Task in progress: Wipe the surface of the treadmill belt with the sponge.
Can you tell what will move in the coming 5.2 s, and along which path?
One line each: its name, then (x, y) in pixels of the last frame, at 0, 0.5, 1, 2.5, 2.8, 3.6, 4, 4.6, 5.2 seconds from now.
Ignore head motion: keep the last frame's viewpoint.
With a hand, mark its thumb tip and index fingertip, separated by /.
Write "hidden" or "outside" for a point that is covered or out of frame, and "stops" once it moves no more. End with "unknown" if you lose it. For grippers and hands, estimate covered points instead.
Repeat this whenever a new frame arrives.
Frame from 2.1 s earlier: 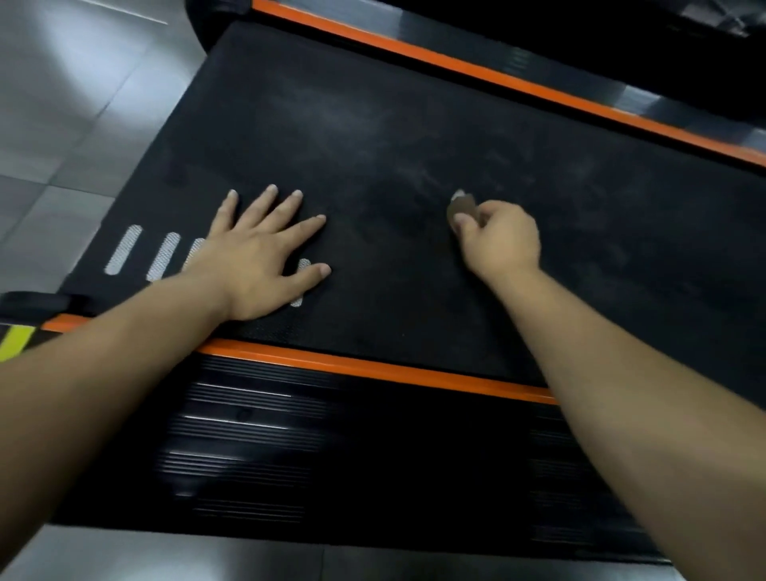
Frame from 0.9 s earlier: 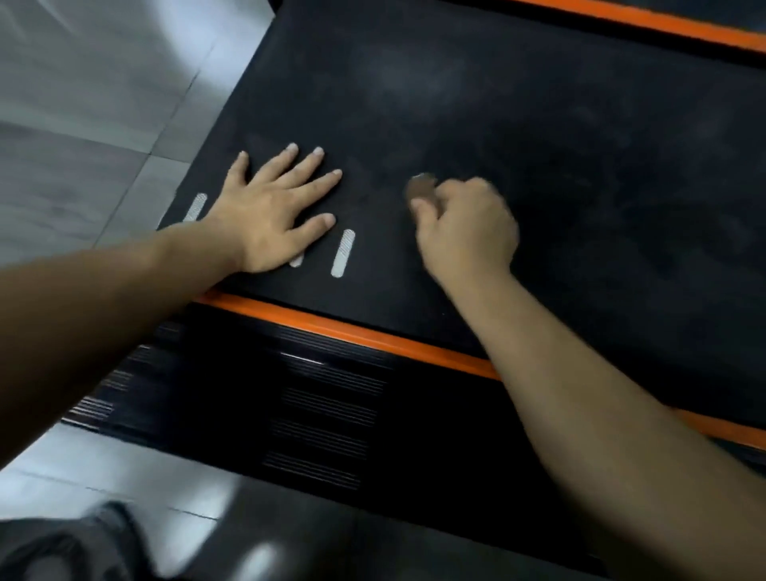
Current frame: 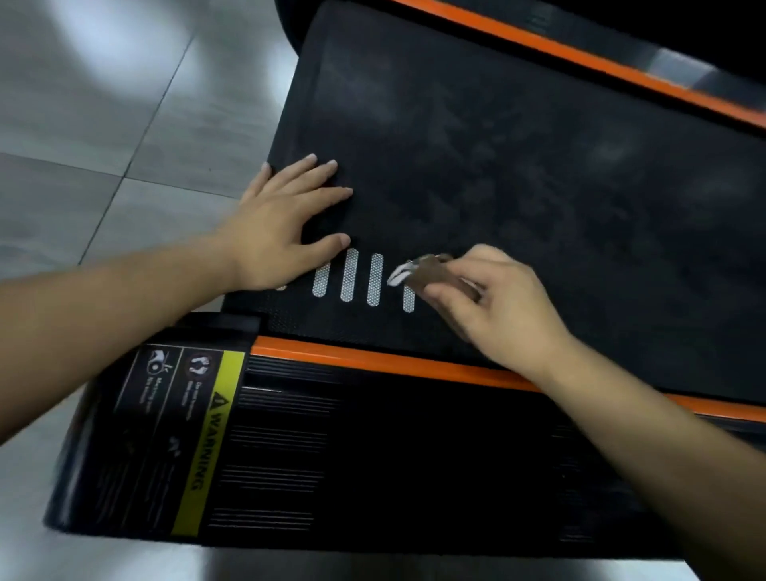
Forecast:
brown sponge with white loop: (436, 279) (455, 201) (337, 161) (316, 136) (320, 47) outside outside outside outside
left hand: (345, 236)/(350, 188) (310, 225)/(278, 161) (251, 173)/(272, 164) (154, 109)/(173, 141) outside/(143, 2) outside outside outside outside
right hand: (430, 293)/(435, 291) (450, 205)/(461, 218) (332, 172)/(347, 177) (304, 123)/(307, 139) (307, 33)/(310, 49) outside outside outside outside

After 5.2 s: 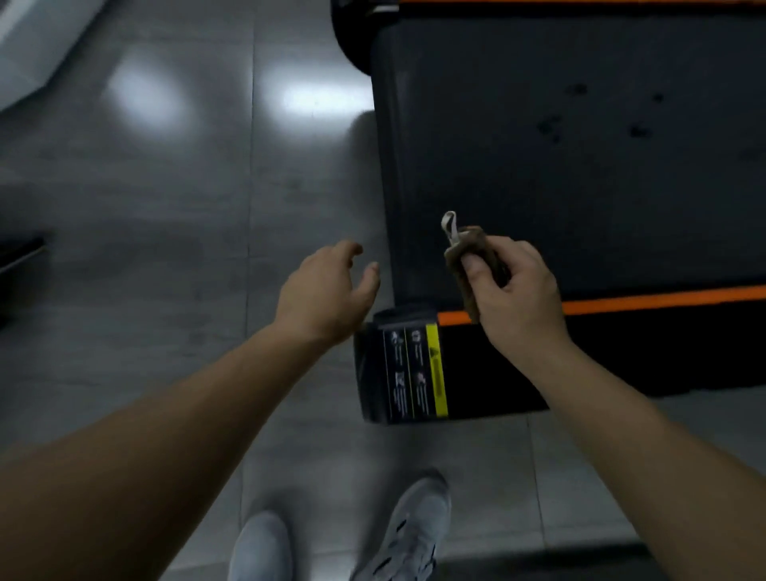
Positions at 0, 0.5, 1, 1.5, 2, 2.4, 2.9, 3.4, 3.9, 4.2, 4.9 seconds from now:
brown sponge with white loop: (472, 258) (408, 51) (384, 50) (399, 19) (402, 73) (399, 109) (406, 78) (373, 35) (371, 94) (404, 82) (429, 100)
left hand: (376, 261)/(358, 245) (393, 120)/(373, 109) (408, 127)/(379, 105) (408, 125)/(379, 104) (412, 121)/(385, 105) (411, 152)/(381, 133) (412, 157)/(382, 140) (407, 161)/(392, 147) (410, 162)/(395, 148) (406, 174)/(393, 156) (405, 196)/(388, 175)
right hand: (470, 255)/(465, 248) (401, 54)/(409, 60) (377, 57)/(389, 51) (393, 30)/(405, 24) (394, 83)/(410, 81) (393, 118)/(407, 116) (401, 87)/(409, 80) (366, 41)/(373, 34) (367, 99)/(372, 89) (398, 92)/(408, 87) (419, 106)/(431, 103)

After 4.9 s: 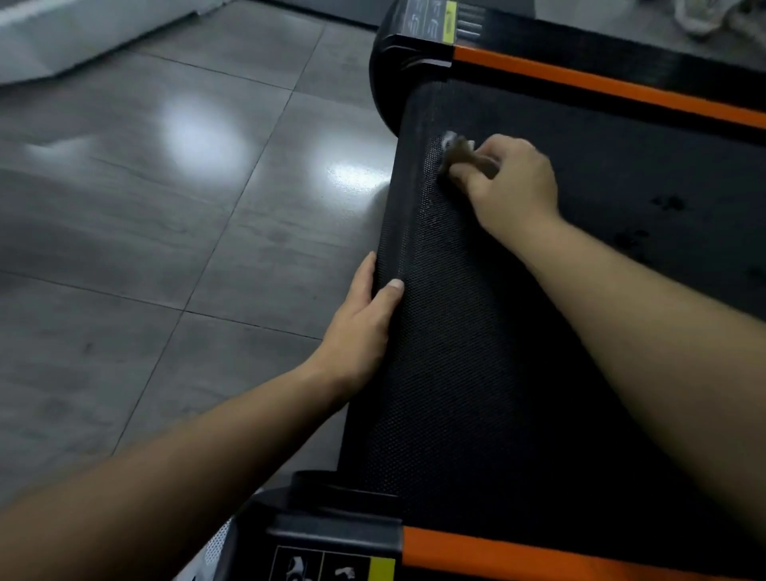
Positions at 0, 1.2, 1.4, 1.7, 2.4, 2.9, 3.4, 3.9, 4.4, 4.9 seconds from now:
brown sponge with white loop: (464, 157) (440, 238) (420, 305) (404, 189) (507, 237) (508, 99) (489, 94) (546, 88) (502, 131) (566, 117)
left hand: (399, 277)/(386, 244) (375, 309)/(376, 281) (375, 318)/(373, 285) (378, 317)/(384, 293) (409, 240)/(409, 227) (475, 144)/(456, 137) (486, 175)/(460, 129) (491, 176)/(460, 129) (477, 175)/(460, 133) (489, 180)/(460, 133)
right hand: (449, 160)/(467, 162) (424, 247)/(440, 247) (401, 324)/(411, 312) (395, 204)/(408, 194) (489, 249)/(501, 248) (499, 106)/(505, 109) (484, 101)/(490, 101) (541, 89)/(544, 93) (499, 138)/(498, 135) (553, 121)/(558, 119)

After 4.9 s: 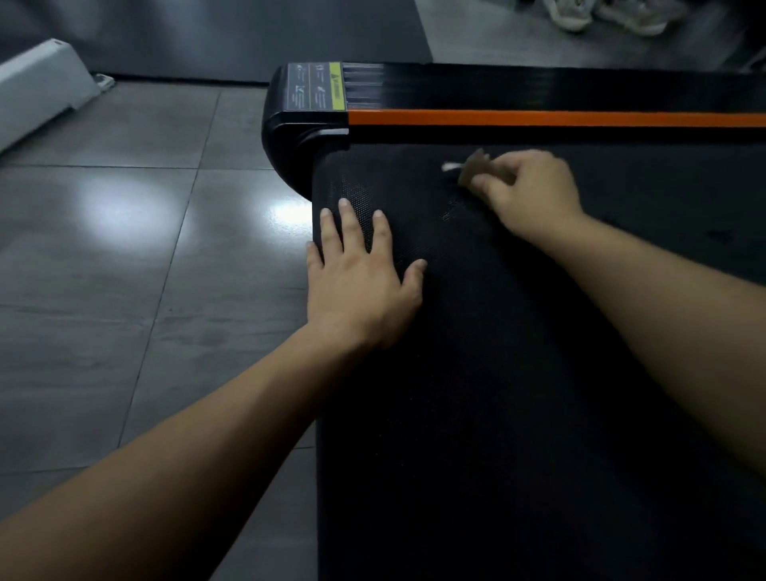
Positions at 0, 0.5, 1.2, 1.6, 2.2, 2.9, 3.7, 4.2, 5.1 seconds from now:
brown sponge with white loop: (479, 168) (453, 219) (500, 268) (492, 374) (588, 369) (574, 274) (539, 174) (472, 164) (599, 139)
left hand: (417, 256)/(375, 207) (392, 286)/(367, 238) (392, 318)/(376, 262) (427, 322)/(415, 278) (440, 319)/(425, 293) (469, 297)/(449, 248) (495, 265)/(454, 219) (504, 272)/(465, 219) (519, 278)/(488, 224)
right hand: (467, 175)/(472, 169) (452, 226)/(454, 220) (499, 274)/(502, 268) (503, 395)/(493, 373) (597, 389)/(583, 368) (571, 286)/(570, 274) (535, 181)/(535, 177) (472, 169)/(473, 164) (599, 140)/(608, 139)

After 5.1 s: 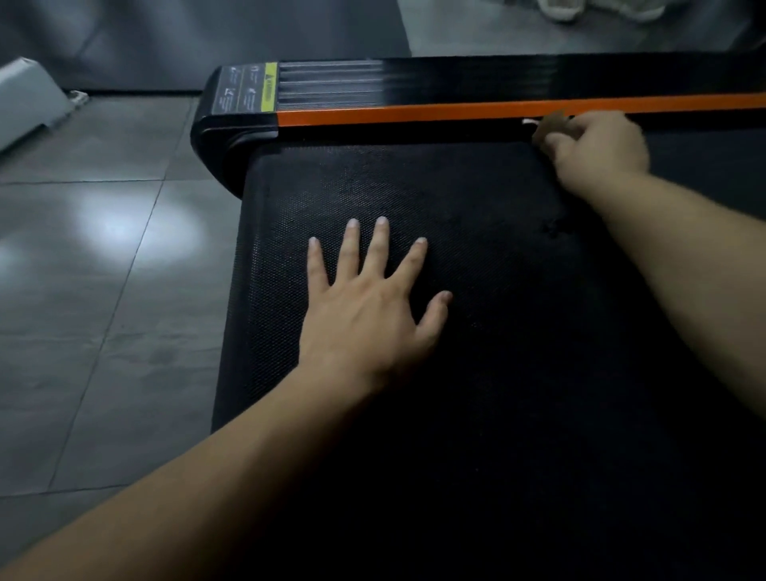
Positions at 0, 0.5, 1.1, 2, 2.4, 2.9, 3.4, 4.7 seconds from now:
brown sponge with white loop: (553, 129) (517, 224) (623, 231) (654, 398) (619, 472) (674, 448) (694, 234) (578, 148)
left hand: (445, 289)/(419, 228) (445, 293)/(419, 234) (448, 303)/(428, 254) (493, 376)/(465, 305) (495, 378)/(465, 305) (545, 346)/(517, 297) (592, 341)/(526, 279) (631, 311)/(557, 252)
right hand: (551, 131)/(565, 129) (519, 235)/(519, 231) (619, 236)/(625, 233) (655, 409)/(670, 403) (608, 499)/(650, 500) (657, 471)/(707, 476) (687, 242)/(693, 234) (577, 156)/(583, 147)

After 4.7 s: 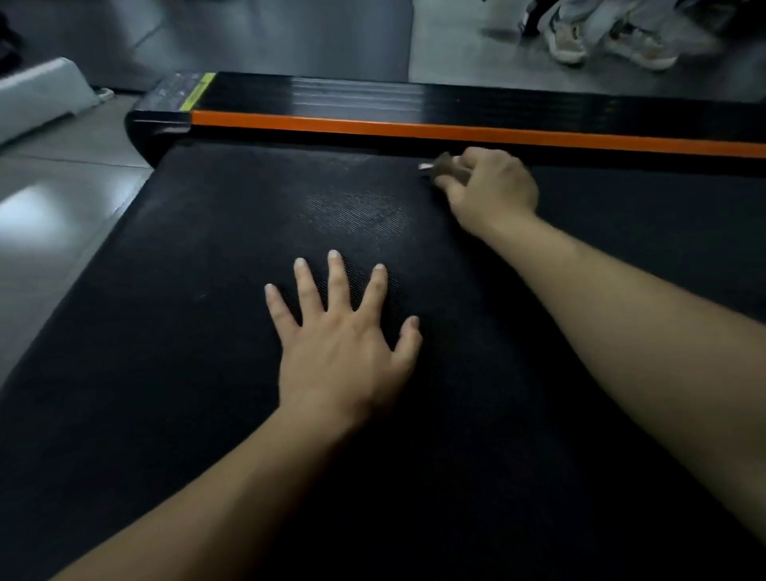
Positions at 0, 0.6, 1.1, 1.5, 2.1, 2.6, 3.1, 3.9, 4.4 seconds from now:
brown sponge with white loop: (449, 169) (506, 201) (455, 325) (473, 408) (550, 392) (543, 356) (573, 218) (598, 159) (592, 196)
left hand: (414, 315)/(378, 255) (411, 314)/(376, 260) (384, 301)/(374, 263) (406, 314)/(378, 265) (447, 323)/(426, 275) (480, 334)/(440, 271) (482, 333)/(442, 269) (523, 342)/(474, 284) (540, 350)/(473, 283)
right hand: (443, 175)/(458, 169) (495, 206)/(509, 206) (442, 342)/(466, 342) (460, 427)/(494, 423) (546, 413)/(576, 416) (536, 379)/(563, 378) (560, 228)/(574, 226) (591, 160)/(606, 161) (581, 208)/(595, 210)

